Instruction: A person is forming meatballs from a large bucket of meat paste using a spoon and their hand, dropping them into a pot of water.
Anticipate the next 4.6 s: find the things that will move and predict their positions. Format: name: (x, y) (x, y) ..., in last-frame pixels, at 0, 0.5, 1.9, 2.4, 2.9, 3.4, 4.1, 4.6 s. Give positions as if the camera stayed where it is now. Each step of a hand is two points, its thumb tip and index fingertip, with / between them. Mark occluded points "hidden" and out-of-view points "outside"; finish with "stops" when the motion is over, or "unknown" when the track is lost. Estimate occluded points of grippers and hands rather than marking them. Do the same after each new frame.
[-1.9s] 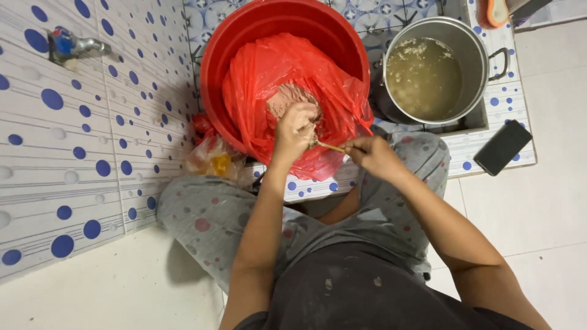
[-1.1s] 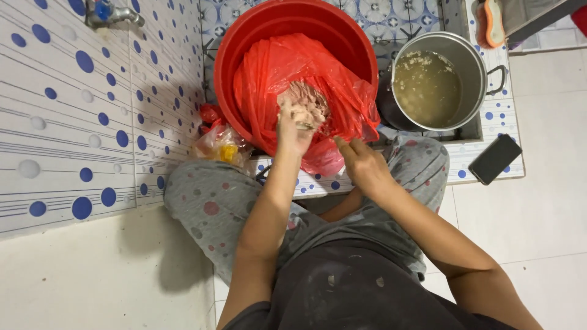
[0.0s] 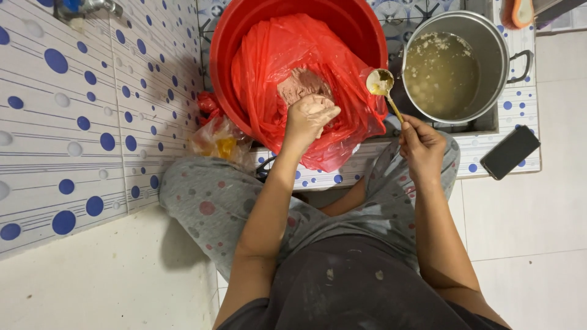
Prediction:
gold metal spoon: (388, 96) (388, 99) (336, 113) (429, 81) (458, 76) (431, 70) stops
handful of pink meat paste: (315, 107) (316, 111) (314, 115) (308, 116) (304, 97) (301, 92) (305, 120) (310, 91)
pale pink meatball: hidden hidden (318, 112) (421, 72) hidden hidden hidden hidden
left hand: (335, 108)/(329, 105) (330, 105)/(331, 103) (329, 115)/(326, 116) (319, 117)/(316, 116) (316, 101)/(305, 101) (313, 106)/(314, 98) (319, 134)/(310, 131) (313, 118)/(312, 78)
right hand: (408, 124)/(403, 115) (407, 125)/(403, 116) (362, 135)/(355, 130) (448, 105)/(442, 108) (467, 92)/(465, 88) (441, 98)/(437, 93) (437, 93)/(434, 88) (436, 93)/(433, 88)

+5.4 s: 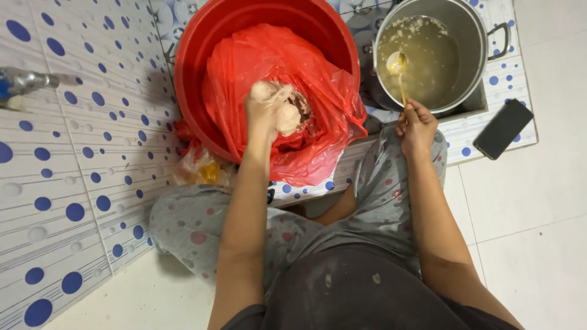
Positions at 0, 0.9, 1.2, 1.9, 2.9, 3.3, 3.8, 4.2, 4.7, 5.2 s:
gold metal spoon: (400, 79) (399, 74) (400, 75) (394, 70) (300, 97) (330, 98) (434, 68) (428, 78) (431, 72) (425, 71)
handful of pink meat paste: (277, 105) (278, 104) (282, 104) (279, 103) (287, 106) (280, 108) (271, 117) (290, 106) (278, 100) (285, 105)
pale pink meatball: hidden hidden (275, 95) (275, 94) (284, 96) (315, 89) hidden hidden hidden hidden
left hand: (293, 90)/(280, 90) (275, 80)/(289, 93) (300, 93)/(290, 98) (297, 94)/(286, 97) (302, 104)/(297, 100) (296, 114)/(287, 108) (281, 127)/(279, 126) (294, 106)/(291, 98) (287, 92)/(279, 85) (281, 78)/(291, 80)
right hand: (410, 104)/(408, 98) (410, 101)/(406, 94) (411, 102)/(407, 96) (408, 98)/(404, 91) (330, 116)/(317, 106) (360, 116)/(356, 117) (444, 86)/(442, 83) (443, 93)/(438, 89) (438, 101)/(434, 94) (434, 98)/(427, 90)

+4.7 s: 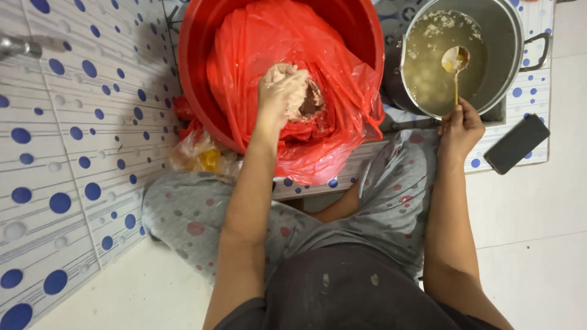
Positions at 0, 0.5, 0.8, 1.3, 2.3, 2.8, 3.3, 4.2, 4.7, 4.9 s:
gold metal spoon: (457, 75) (450, 72) (450, 74) (448, 73) (435, 54) (343, 77) (328, 97) (475, 54) (411, 92) (412, 86)
handful of pink meat paste: (290, 88) (299, 95) (301, 97) (300, 96) (302, 92) (309, 103) (294, 92) (279, 103) (301, 94) (295, 98)
pale pink meatball: hidden hidden hidden hidden (299, 79) (307, 85) (311, 92) hidden hidden hidden
left hand: (300, 80)/(293, 72) (298, 66)/(307, 68) (317, 90)/(307, 79) (310, 93)/(312, 74) (319, 90)/(310, 76) (331, 94)/(322, 80) (316, 95)/(315, 96) (288, 111)/(286, 110) (313, 83)/(309, 75) (313, 87)/(300, 84)
right hand: (460, 107)/(456, 98) (455, 103)/(449, 94) (454, 103)/(449, 95) (453, 103)/(448, 95) (448, 91)/(444, 83) (382, 115)/(369, 94) (362, 123)/(350, 116) (479, 83)/(474, 76) (422, 120)/(420, 113) (420, 116)/(418, 108)

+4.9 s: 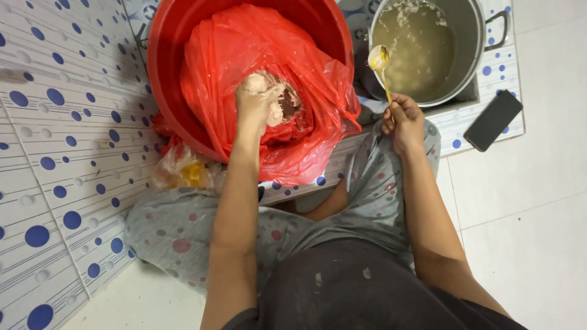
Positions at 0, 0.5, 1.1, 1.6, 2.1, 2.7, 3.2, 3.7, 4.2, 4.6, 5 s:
gold metal spoon: (382, 73) (386, 75) (386, 73) (385, 72) (385, 71) (304, 75) (303, 99) (412, 62) (342, 91) (311, 114) (345, 89)
handful of pink meat paste: (267, 97) (271, 97) (270, 92) (268, 94) (269, 90) (279, 101) (270, 93) (272, 91) (280, 98) (281, 90) (257, 93)
pale pink meatball: hidden hidden hidden hidden (264, 78) (271, 84) (286, 94) (400, 55) hidden hidden hidden
left hand: (284, 84)/(271, 82) (284, 80)/(277, 78) (285, 74)/(281, 72) (275, 72)/(274, 85) (290, 86)/(280, 81) (292, 89)/(284, 86) (289, 96)/(288, 93) (287, 95)/(284, 90) (273, 66)/(270, 77) (306, 90)/(296, 81) (268, 78)/(258, 79)
right hand: (394, 102)/(392, 95) (396, 102)/(394, 94) (397, 101)/(395, 95) (396, 100)/(393, 95) (396, 100)/(393, 94) (344, 107)/(334, 93) (337, 119)/(327, 115) (426, 78)/(423, 75) (379, 113)/(367, 103) (337, 126)/(328, 123) (371, 113)/(364, 107)

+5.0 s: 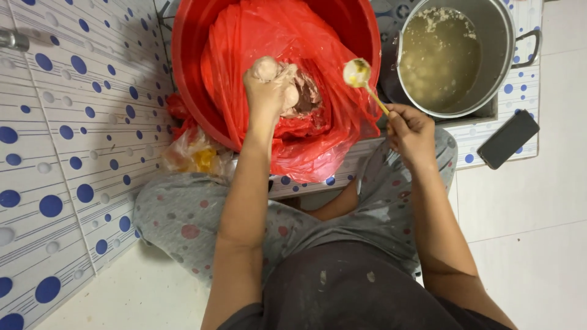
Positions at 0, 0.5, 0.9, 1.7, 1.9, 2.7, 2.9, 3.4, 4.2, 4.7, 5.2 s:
gold metal spoon: (368, 88) (368, 94) (376, 90) (378, 88) (378, 84) (323, 66) (321, 83) (406, 65) (335, 109) (344, 138) (492, 226)
handful of pink meat paste: (279, 84) (290, 87) (298, 85) (296, 85) (292, 84) (301, 94) (302, 94) (295, 83) (301, 83) (292, 73) (281, 70)
pale pink meatball: hidden hidden hidden hidden (285, 71) (294, 73) (298, 75) (394, 53) hidden hidden hidden
left hand: (292, 70)/(281, 70) (303, 77)/(299, 68) (310, 70)/(302, 76) (311, 68)/(309, 67) (306, 78)/(300, 71) (318, 80)/(309, 81) (316, 82)/(311, 79) (308, 85)/(305, 84) (304, 58)/(298, 58) (313, 69)/(304, 63) (268, 37)/(282, 61)
right hand: (391, 114)/(385, 108) (386, 120)/(381, 115) (393, 118)/(387, 113) (394, 115)/(387, 109) (395, 114)/(389, 107) (365, 108)/(353, 86) (355, 111)/(345, 98) (430, 97)/(425, 96) (364, 124)/(356, 120) (378, 163)/(370, 158) (514, 271)/(508, 264)

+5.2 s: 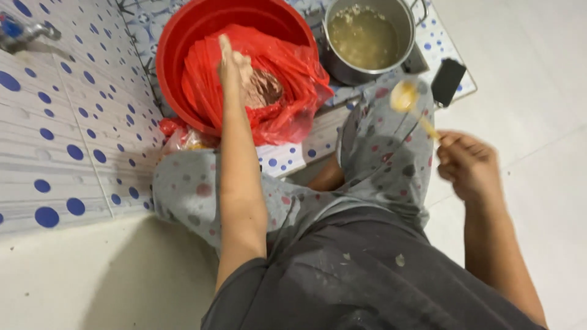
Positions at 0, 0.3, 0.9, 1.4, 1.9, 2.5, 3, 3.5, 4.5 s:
gold metal spoon: (417, 113) (467, 120) hidden hidden outside (266, 21) (251, 18) (268, 59) (318, 23)
handful of pink meat paste: (238, 65) (226, 56) (224, 71) (246, 61) (239, 53) (236, 49) (244, 60) (244, 73) (240, 63)
pale pink meatball: hidden hidden hidden hidden (233, 46) (236, 43) (236, 51) (254, 54) hidden
left hand: (221, 41)/(236, 58) (240, 52)/(234, 48) (235, 68)/(233, 62) (244, 44)/(249, 59) (251, 47)/(244, 46) (241, 35)/(241, 44) (254, 45)/(249, 52) (259, 64)/(258, 66) (234, 45)/(235, 51)
right hand: (447, 142)/(440, 137) (496, 156)/(485, 149) unknown

